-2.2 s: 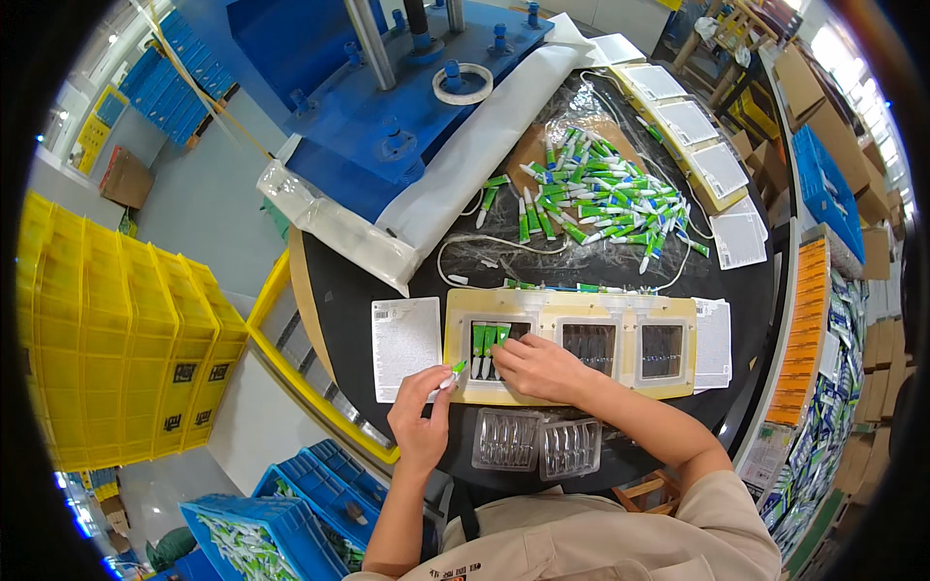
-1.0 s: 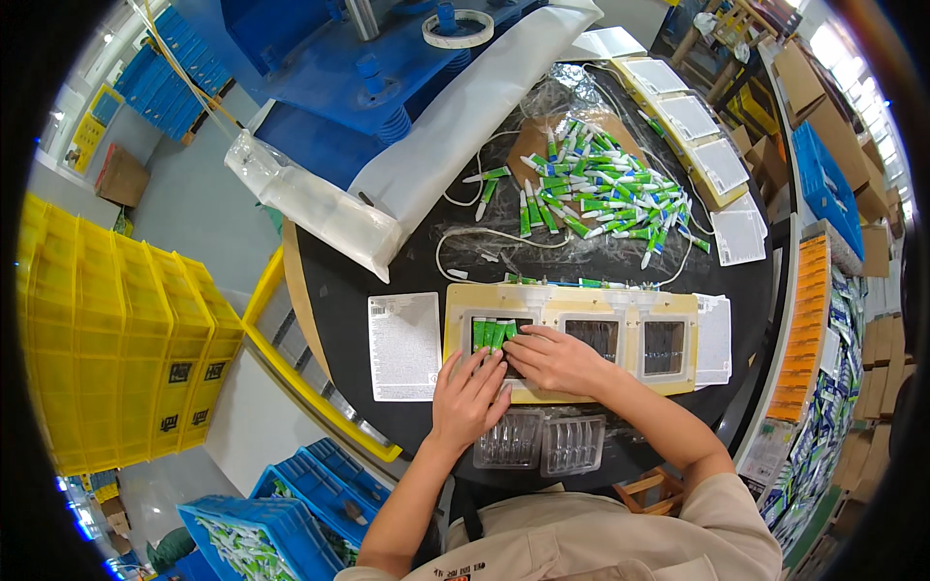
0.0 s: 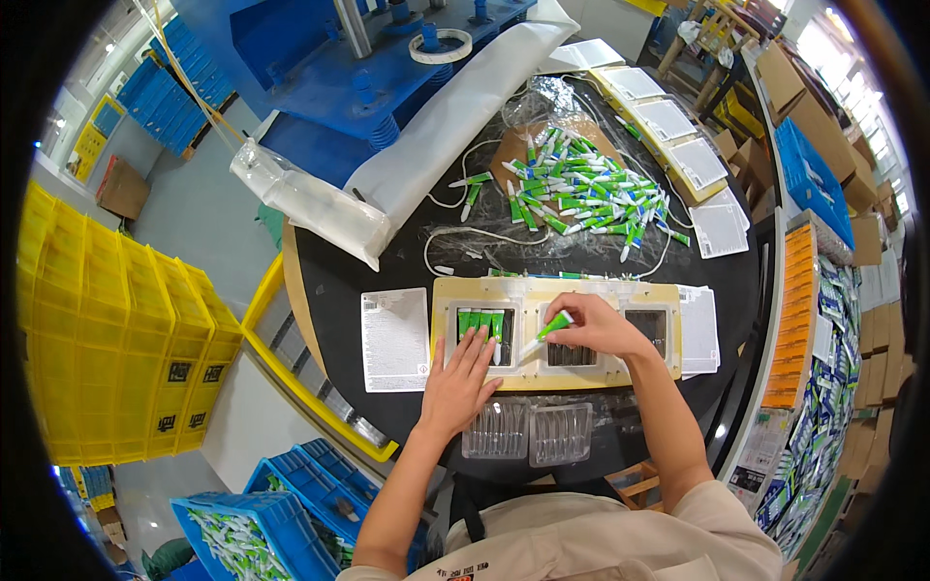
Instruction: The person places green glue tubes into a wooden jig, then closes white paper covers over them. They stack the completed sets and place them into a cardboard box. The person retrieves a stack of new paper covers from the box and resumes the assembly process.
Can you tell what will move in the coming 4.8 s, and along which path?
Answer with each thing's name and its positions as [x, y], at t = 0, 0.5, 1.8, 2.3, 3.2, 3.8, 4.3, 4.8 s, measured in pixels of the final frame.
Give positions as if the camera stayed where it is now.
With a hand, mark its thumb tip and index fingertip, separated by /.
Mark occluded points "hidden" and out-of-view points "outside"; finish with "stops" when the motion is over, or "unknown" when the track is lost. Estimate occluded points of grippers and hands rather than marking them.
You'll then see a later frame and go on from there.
green glue tube: [548, 331] [518, 368] [508, 323] [505, 336] stops
green glue tube: hidden hidden [540, 219] [553, 329] stops
green glue tube: hidden hidden hidden [503, 214] [561, 325] [564, 332] stops
green glue tube: hidden hidden hidden [529, 216] [529, 216] [520, 226] [591, 328] [583, 324]
green glue tube: hidden hidden hidden hidden hidden [562, 217] [628, 328] [586, 329]
left hand: [499, 380]/[491, 338] [519, 386]/[507, 366] [514, 328]/[501, 303] [512, 205]/[495, 206] [550, 366]/[558, 348] [500, 246]/[519, 221] [571, 348]/[576, 328] [568, 368]/[569, 338]
right hand: [546, 339]/[546, 328] [516, 363]/[509, 353] [541, 229]/[547, 218] [562, 363]/[552, 346] [597, 361]/[599, 347] [566, 234]/[567, 226] [619, 333]/[622, 318] [581, 348]/[586, 330]

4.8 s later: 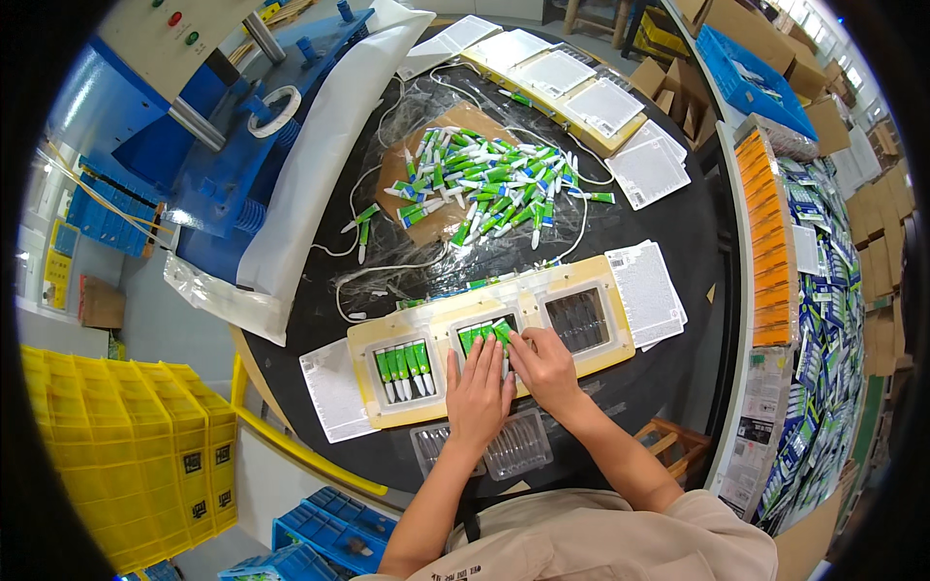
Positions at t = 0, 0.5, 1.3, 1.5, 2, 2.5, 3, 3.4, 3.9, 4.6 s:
green glue tube: [507, 336] [525, 340] [513, 341] stops
green glue tube: hidden hidden [537, 223] [542, 224] [566, 318] [553, 319] stops
green glue tube: hidden hidden hidden [468, 225] [486, 269] [549, 341] [568, 319] stops
green glue tube: hidden hidden hidden hidden hidden [550, 210] [600, 302] [569, 310] [572, 312] [580, 316]
left hand: [509, 374]/[499, 346] [506, 385]/[507, 358] [504, 382]/[499, 350] [485, 259]/[470, 241] [478, 287]/[473, 277] [539, 358]/[535, 344] [573, 337]/[570, 330] [570, 364]/[566, 331] [575, 364]/[568, 325] [471, 229]/[454, 221]
right hand: [515, 352]/[512, 334] [535, 361]/[531, 343] [545, 274]/[547, 270] [533, 241]/[554, 242] [577, 336]/[576, 320] [545, 207]/[561, 223] [602, 310]/[603, 296] [571, 331]/[571, 319] [579, 319]/[576, 308] [605, 317]/[601, 303]

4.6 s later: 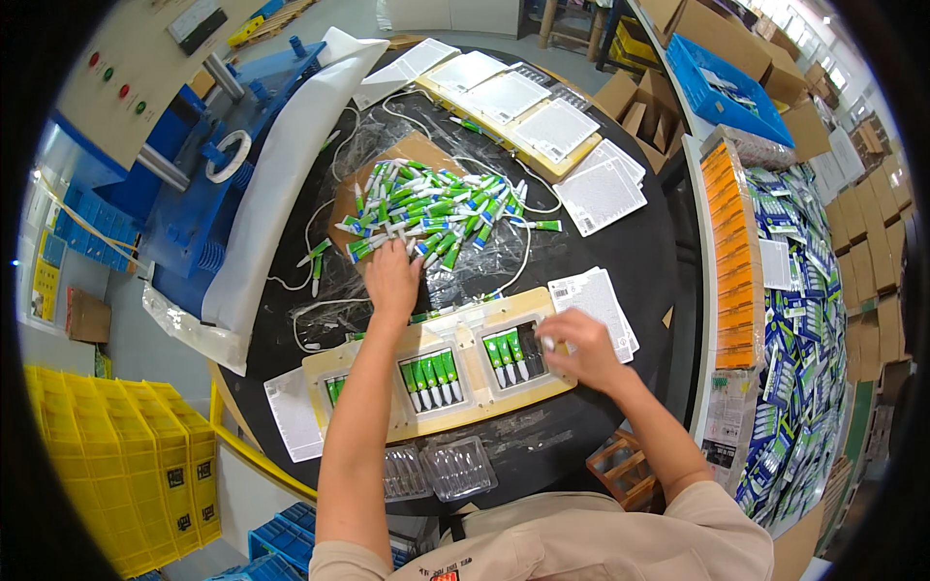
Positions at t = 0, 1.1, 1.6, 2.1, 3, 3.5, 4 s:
green glue tube: [397, 243] [468, 334] [520, 335] [520, 336] hidden hidden hidden
green glue tube: [549, 343] [540, 336] [553, 340] [531, 337] hidden hidden hidden
white-backed paper card: [292, 414] [292, 414] [292, 414] [292, 414] [296, 405] [298, 403] [276, 427]
white-backed paper card: hidden hidden hidden [590, 320] [553, 332] [528, 372] [437, 365]
white-backed paper card: hidden hidden hidden hidden [536, 315] [505, 321] [522, 353]
left hand: [420, 260]/[404, 253] [468, 335]/[468, 328] [534, 371]/[531, 355] [530, 382]/[525, 355] [326, 452]/[300, 420] [322, 441]/[310, 421] [292, 461]/[288, 447]
right hand: [547, 347]/[542, 335] [541, 350]/[550, 341] [559, 361]/[557, 348] [540, 374]/[531, 355] [596, 365]/[588, 347] [561, 403]/[551, 381] [464, 412]/[453, 390]

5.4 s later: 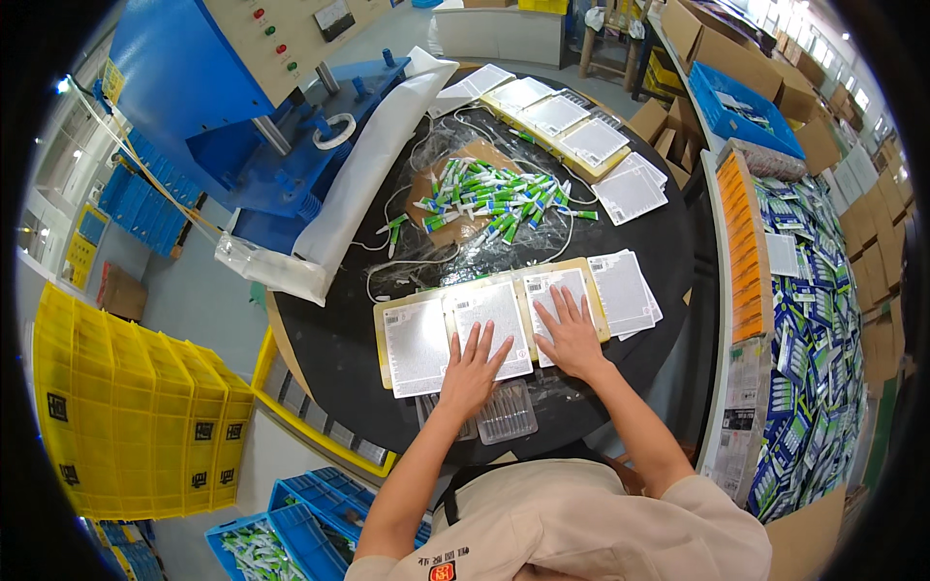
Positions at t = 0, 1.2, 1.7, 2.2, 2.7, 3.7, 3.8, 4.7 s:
stack of Super Glue cards: hidden hidden outside outside [678, 560] outside outside outside
left hand: [499, 381]/[507, 340] [499, 337]/[488, 295] [507, 277]/[496, 237] outside [716, 558]/[700, 535] outside outside outside
right hand: [536, 338]/[536, 301] [654, 462]/[668, 439] unknown

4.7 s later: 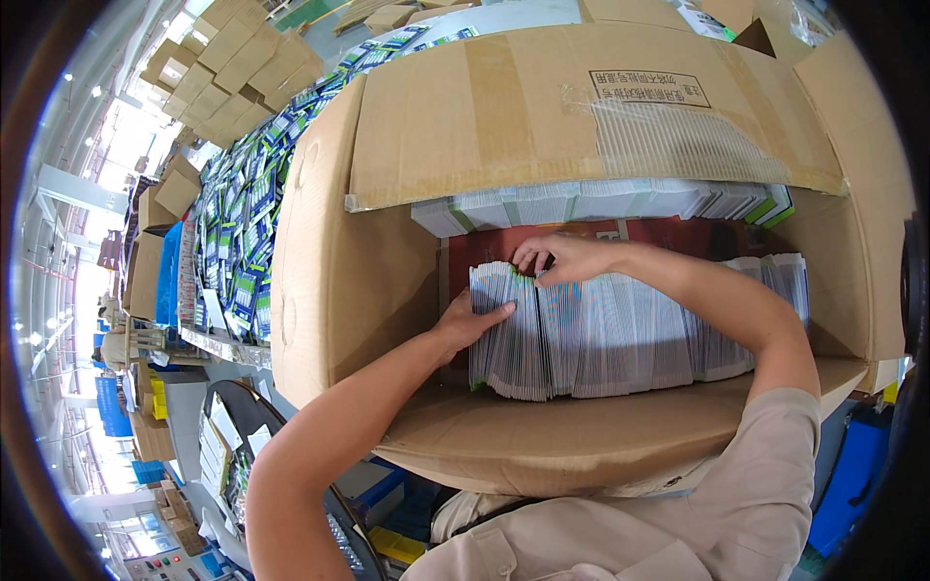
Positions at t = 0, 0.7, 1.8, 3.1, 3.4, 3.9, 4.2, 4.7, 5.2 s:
stack of Super Glue cards: [490, 322] [477, 322] [478, 323] [482, 323] [487, 323] [490, 322] [491, 321] [511, 302] [465, 277]
left hand: [514, 305]/[500, 295] [496, 285]/[489, 292] [493, 283]/[490, 295] [490, 286]/[485, 260] [496, 310]/[483, 252] [500, 302]/[459, 277] [499, 287]/[464, 276] [513, 323]/[466, 293] [451, 274]/[414, 239]
right hand: [536, 286]/[516, 267] [538, 289]/[513, 275] [539, 291]/[518, 274] [544, 289]/[524, 278] [553, 286]/[527, 282] [558, 285]/[532, 284] [561, 286]/[535, 282] [574, 287]/[550, 283] [551, 286]/[534, 274]

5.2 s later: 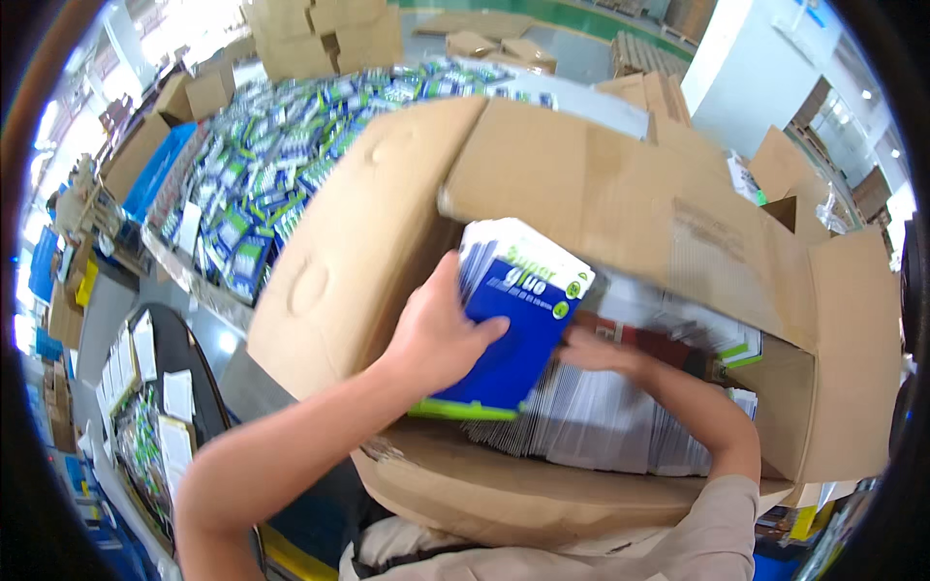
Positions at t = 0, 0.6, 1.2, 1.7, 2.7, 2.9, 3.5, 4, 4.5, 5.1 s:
stack of Super Glue cards: [506, 322] [186, 399] [186, 491] [194, 487] outside outside [230, 560] [230, 566] [230, 566] hidden
small batch of Super Glue cards: hidden hidden [177, 466] [156, 398] hidden hidden hidden hidden hidden hidden
round black turntable: [150, 428] [150, 428] [150, 428] [150, 428] [150, 428] [150, 428] [150, 428] [168, 470] [171, 472] [165, 481]
left hand: [503, 316]/[479, 269] [181, 422]/[168, 370] [167, 486]/[175, 470] [184, 492]/[189, 479] outside outside [235, 567]/[232, 572] outside outside/[334, 564] [305, 575]/[303, 556]
right hand: [546, 357]/[532, 340] [489, 332]/[486, 309] [170, 467]/[177, 452] [146, 387]/[150, 383] [210, 563]/[206, 575] [214, 576]/outside [196, 417]/[181, 416] [235, 314]/[239, 317] [269, 407]/[277, 412] [204, 435]/[193, 444]

